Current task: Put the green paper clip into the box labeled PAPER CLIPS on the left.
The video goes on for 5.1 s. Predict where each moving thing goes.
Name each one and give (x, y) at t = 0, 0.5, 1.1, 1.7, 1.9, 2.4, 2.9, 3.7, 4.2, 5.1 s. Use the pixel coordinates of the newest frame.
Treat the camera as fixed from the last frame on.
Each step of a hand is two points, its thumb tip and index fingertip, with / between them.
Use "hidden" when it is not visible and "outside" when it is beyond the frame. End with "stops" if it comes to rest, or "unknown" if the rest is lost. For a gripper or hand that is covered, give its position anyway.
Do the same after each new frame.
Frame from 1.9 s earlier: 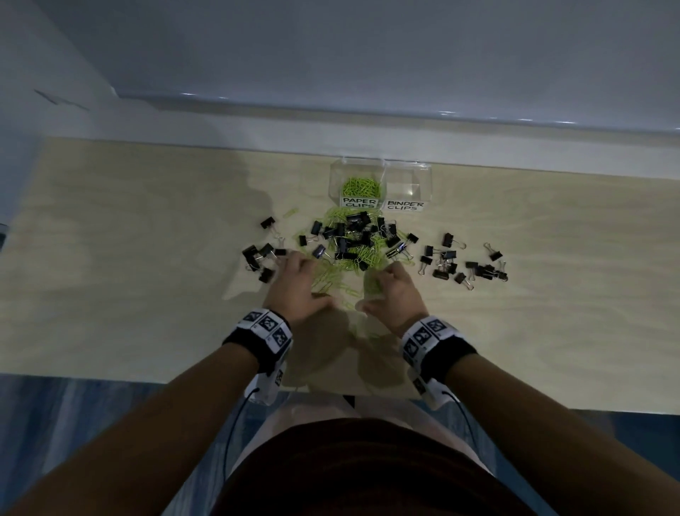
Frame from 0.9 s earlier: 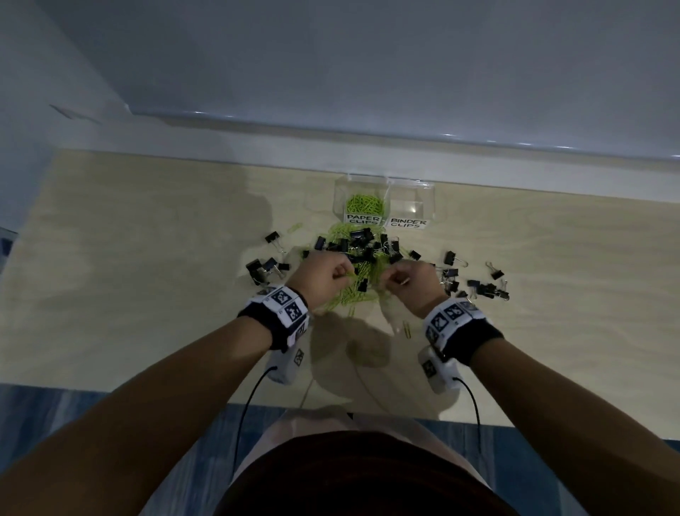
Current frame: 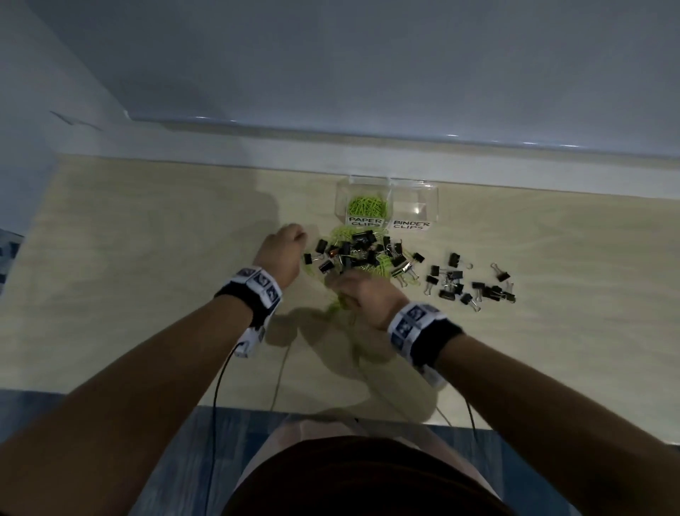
bunch of green paper clips: hidden (365, 313) (368, 311) (375, 297) (377, 275) (374, 199) hidden hidden hidden hidden
left hand: (292, 253)/(303, 238) (333, 313)/(326, 292) (370, 329)/(363, 295) (362, 308)/(360, 303) (366, 281)/(361, 277) (366, 199)/(366, 192) (347, 333)/(344, 301) (358, 302)/(355, 295) (341, 290)/(348, 290) (346, 272)/(341, 268)
right hand: (350, 299)/(332, 287) (382, 331)/(370, 307) (373, 333)/(375, 293) (387, 308)/(386, 304) (392, 270)/(397, 269) (385, 201)/(379, 194) (392, 333)/(394, 303) (389, 304)/(382, 293) (398, 238)/(394, 240) (363, 293)/(371, 278)

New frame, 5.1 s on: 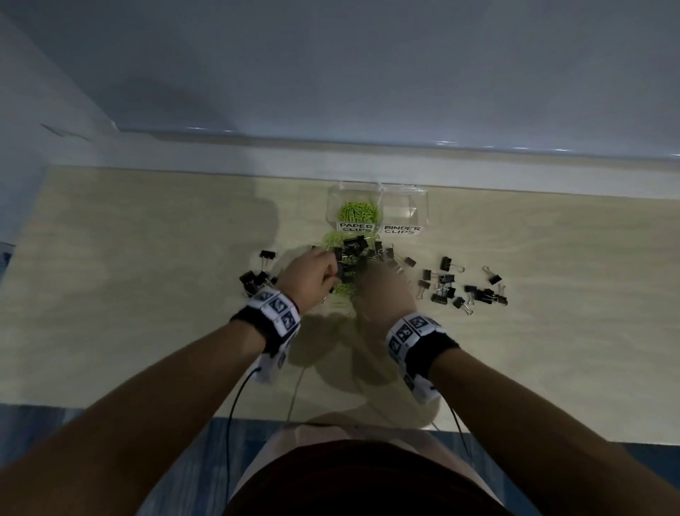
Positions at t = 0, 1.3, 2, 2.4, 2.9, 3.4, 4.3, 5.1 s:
left hand: (338, 278)/(332, 275) (351, 279)/(343, 275) (336, 291)/(326, 283) (346, 293)/(337, 278) (315, 281)/(305, 272) (331, 282)/(336, 272) (299, 280)/(297, 272) (350, 302)/(349, 299)
right hand: (355, 299)/(363, 284) (398, 276)/(396, 268) (396, 295)/(392, 292) (383, 286)/(385, 276) (404, 271)/(410, 268) (404, 271)/(405, 264) (425, 277)/(426, 267) (382, 309)/(375, 308)

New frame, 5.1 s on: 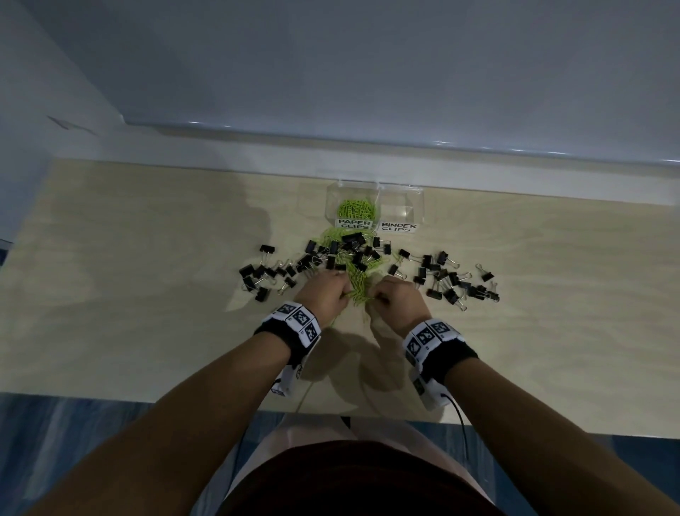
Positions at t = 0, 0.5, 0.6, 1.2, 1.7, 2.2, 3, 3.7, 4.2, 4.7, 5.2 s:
bunch of green paper clips: (359, 285) (361, 210) (359, 204) hidden hidden hidden hidden hidden hidden hidden hidden
bunch of green paper clips: hidden (362, 291) (362, 291) (362, 291) (362, 295) (362, 292) (359, 218) hidden hidden hidden hidden
bunch of green paper clips: hidden hidden hidden hidden hidden hidden (361, 307) (361, 307) (361, 307) (358, 302) (363, 293)
black binder clip: hidden hidden hidden hidden (380, 300) (396, 302) (421, 305) stops
left hand: (347, 296)/(347, 293) (352, 241)/(349, 238) (352, 214)/(347, 212) (363, 244)/(363, 242) (362, 316)/(353, 281) (353, 305)/(351, 296) (346, 225)/(345, 226) (326, 311)/(321, 282) (347, 311)/(339, 290) (359, 320)/(355, 295) (343, 303)/(348, 292)
right hand: (378, 303)/(371, 302) (373, 204)/(372, 202) (365, 189)/(363, 187) (402, 276)/(390, 267) (366, 317)/(374, 290) (377, 297)/(371, 294) (382, 226)/(378, 223) (393, 300)/(392, 296) (418, 313)/(417, 301) (369, 321)/(363, 302) (383, 318)/(383, 307)

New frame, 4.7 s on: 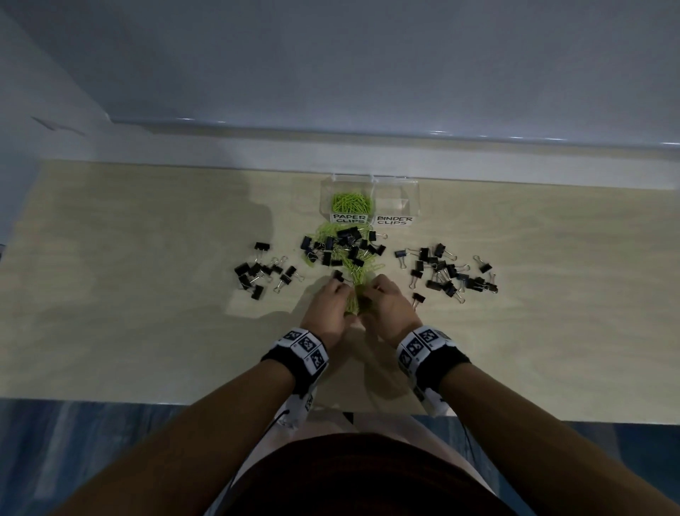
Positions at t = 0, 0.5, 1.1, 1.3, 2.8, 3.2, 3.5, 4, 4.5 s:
bunch of green paper clips: (355, 298) (360, 288) (355, 195) (357, 193) hidden hidden hidden hidden hidden
bunch of green paper clips: hidden hidden (376, 306) (376, 306) (355, 306) (354, 304) (356, 282) (352, 196) hidden
left hand: (356, 316)/(352, 290) (340, 299)/(344, 287) (344, 199)/(344, 194) (348, 186)/(353, 182) (337, 312)/(339, 303) (338, 309)/(343, 302) (339, 282)/(344, 285) (351, 200)/(345, 191) (332, 282)/(347, 268)
right hand: (366, 316)/(360, 297) (381, 313)/(380, 301) (369, 186)/(362, 183) (385, 196)/(372, 188) (367, 316)/(363, 311) (363, 314)/(356, 303) (380, 281)/(370, 283) (361, 181)/(358, 175) (364, 265)/(350, 261)

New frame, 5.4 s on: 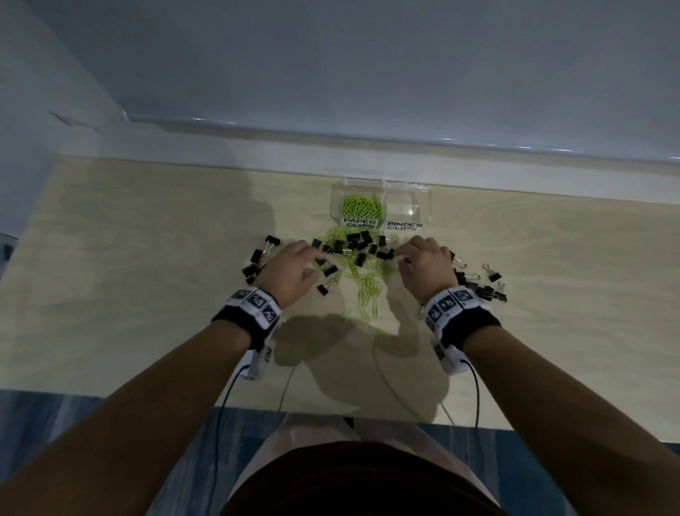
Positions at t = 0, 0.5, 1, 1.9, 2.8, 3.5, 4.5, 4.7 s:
left hand: (318, 269)/(321, 255) (333, 269)/(330, 261) (318, 258)/(315, 247) (309, 248)/(321, 234) (323, 294)/(321, 280) (306, 255)/(311, 241) (335, 257)/(344, 239) (340, 255)/(347, 240)
right hand: (403, 261)/(396, 253) (384, 259)/(385, 252) (398, 267)/(380, 255) (377, 260)/(374, 259) (422, 265)/(420, 260) (401, 259)/(396, 251) (416, 272)/(413, 262) (442, 273)/(442, 259)

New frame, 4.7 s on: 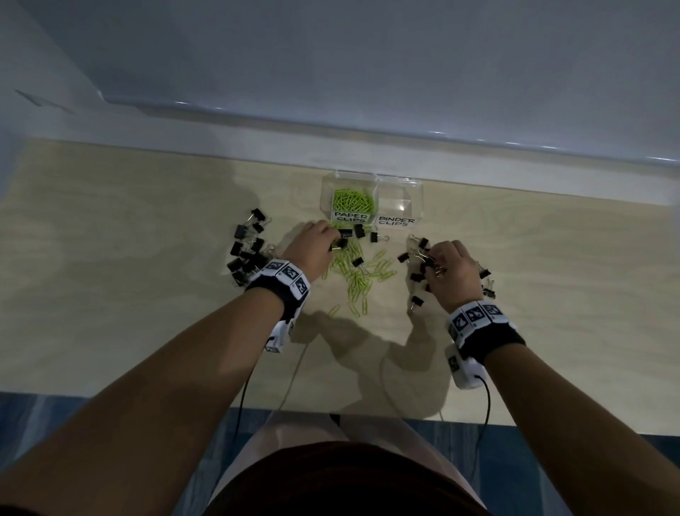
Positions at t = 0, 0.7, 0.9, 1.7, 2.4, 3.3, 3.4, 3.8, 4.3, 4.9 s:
bunch of green paper clips: (358, 283) (358, 283) (358, 283) (358, 283) (358, 283) (358, 283) (358, 283) (358, 283) (358, 283) (344, 266)
left hand: (330, 250)/(337, 234) (318, 280)/(323, 259) (357, 308)/(369, 275) (356, 290)/(363, 261) (378, 285)/(374, 267) (269, 265)/(276, 251) (258, 264)/(264, 249) (329, 250)/(348, 230) (324, 245)/(339, 232) (343, 294)/(343, 268)
right hand: (432, 269)/(433, 255) (453, 254)/(447, 249) (439, 249)/(439, 252) (435, 255)/(429, 249) (381, 287)/(376, 283) (376, 266)/(371, 266) (365, 265)/(362, 260) (394, 248)/(395, 245) (379, 285)/(379, 261) (361, 284)/(355, 278)

